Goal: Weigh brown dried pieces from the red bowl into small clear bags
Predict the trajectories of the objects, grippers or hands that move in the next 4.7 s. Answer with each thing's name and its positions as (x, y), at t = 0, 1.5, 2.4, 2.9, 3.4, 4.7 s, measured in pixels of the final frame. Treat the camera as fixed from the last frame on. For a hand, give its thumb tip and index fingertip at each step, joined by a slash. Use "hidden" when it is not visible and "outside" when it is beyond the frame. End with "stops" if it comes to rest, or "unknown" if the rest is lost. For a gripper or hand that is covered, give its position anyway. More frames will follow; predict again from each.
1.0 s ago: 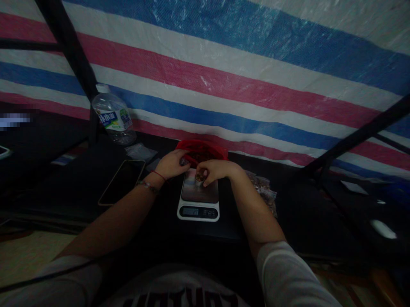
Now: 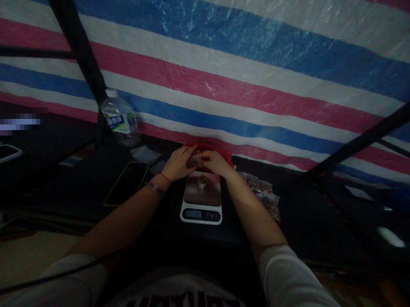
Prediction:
small clear cup: (202, 182) (201, 177) (205, 160) (211, 156) (207, 159) (203, 183)
small clear plastic bag: (195, 159) (188, 157) hidden hidden hidden (177, 174)
left hand: (196, 167)/(199, 147) (194, 161)/(194, 152) (203, 163)/(209, 158) unknown
right hand: (199, 163)/(194, 164) (206, 185)/(198, 178) (205, 165)/(203, 159) (213, 158)/(208, 151) (209, 162)/(204, 154) (221, 173)/(212, 170)

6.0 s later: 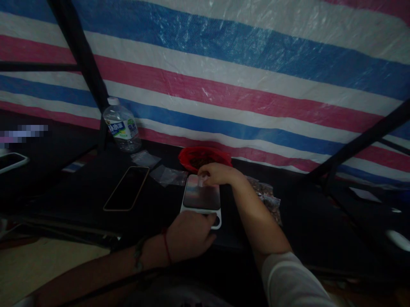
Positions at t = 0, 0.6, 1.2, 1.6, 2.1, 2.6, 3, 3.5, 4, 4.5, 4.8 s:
small clear cup: (202, 181) (201, 162) (199, 160) stops
left hand: (212, 234)/(215, 216) (201, 160)/(198, 153) (201, 163)/(198, 160) (202, 163)/(198, 158) (201, 162)/(198, 155) (200, 164)/(200, 157) (202, 167)/(202, 162) (200, 166)/(202, 160) (199, 162)/(199, 154) (200, 166)/(201, 161) (201, 166)/(202, 160)
right hand: (205, 184)/(198, 178) (206, 161)/(203, 159) (205, 163)/(201, 163) (202, 158)/(197, 158) (211, 156)/(201, 154) (207, 167)/(203, 167) (200, 159)/(195, 157) (202, 156)/(197, 156) (201, 170)/(197, 166) (202, 157)/(199, 155) (202, 159)/(195, 159)

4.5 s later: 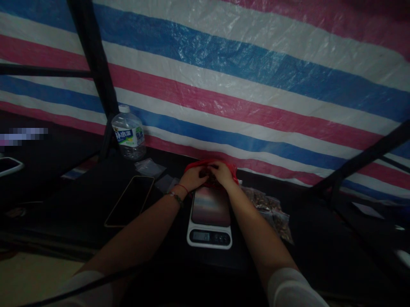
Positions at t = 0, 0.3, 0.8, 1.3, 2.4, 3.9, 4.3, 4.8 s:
right hand: (210, 168)/(206, 166) (210, 170)/(202, 170) (213, 185)/(211, 180) (217, 172)/(211, 170) (212, 169)/(208, 168) (211, 170)/(205, 167) stops

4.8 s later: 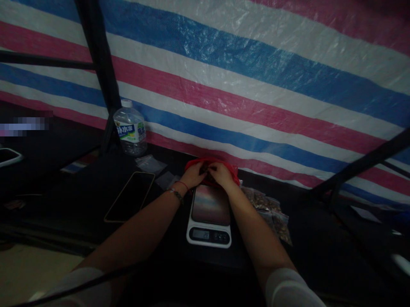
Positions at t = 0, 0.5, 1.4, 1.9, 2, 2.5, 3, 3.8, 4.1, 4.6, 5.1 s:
small clear cup: (204, 169) (204, 169) (204, 171) (214, 195) (215, 196) (215, 196) (215, 196) (215, 196) (215, 195) (218, 180) (218, 170)
small clear plastic bag: hidden hidden hidden hidden hidden (189, 185) (210, 170) (205, 170) (201, 168) (203, 170) (205, 173)
left hand: (206, 174)/(207, 165) (205, 173)/(208, 166) (208, 177)/(209, 160) (212, 200)/(221, 177) (208, 182)/(211, 174) (189, 195)/(199, 182) (215, 176)/(219, 162) (211, 178)/(210, 160) (208, 175)/(207, 159) (210, 178)/(208, 160) (212, 183)/(212, 167)

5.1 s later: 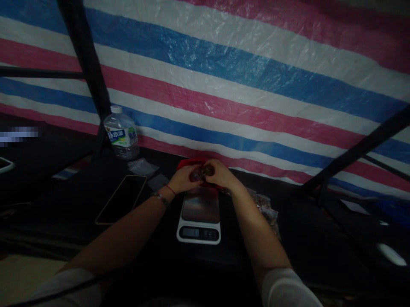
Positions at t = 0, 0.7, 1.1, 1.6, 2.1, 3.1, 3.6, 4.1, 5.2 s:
small clear cup: (208, 171) (205, 169) (202, 166) (200, 187) (199, 192) (199, 192) (199, 192) (199, 192) (196, 171)
small clear plastic bag: (195, 174) (194, 172) (194, 171) (179, 161) (181, 164) hidden hidden (190, 178) hidden
red plastic bowl: (202, 169) (202, 169) (202, 169) (202, 169) (202, 171) (210, 173) (206, 169) (203, 170) (203, 170)
left hand: (202, 183)/(202, 167) (202, 179)/(201, 165) (201, 177)/(199, 164) (185, 162)/(180, 155) (186, 168)/(181, 160) (191, 170)/(191, 163) (186, 164)/(187, 156) (197, 188)/(203, 176) (199, 176)/(199, 170)
right hand: (207, 177)/(203, 170) (206, 173)/(200, 162) (205, 171)/(198, 159) (202, 194)/(196, 185) (209, 177)/(201, 175) (200, 182)/(196, 173) (208, 181)/(202, 180) (206, 183)/(201, 180) (199, 170)/(195, 165)

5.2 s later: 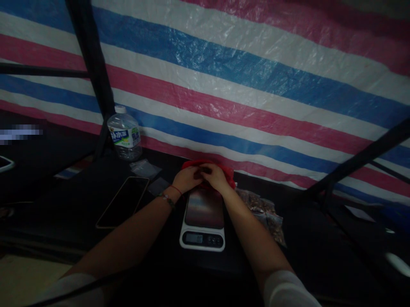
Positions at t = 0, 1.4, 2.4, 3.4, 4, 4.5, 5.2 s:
right hand: (203, 173)/(198, 168) (209, 172)/(205, 170) (206, 182)/(203, 180) (206, 184)/(201, 180) (208, 172)/(204, 170) (201, 175)/(197, 176) (205, 179)/(199, 173)

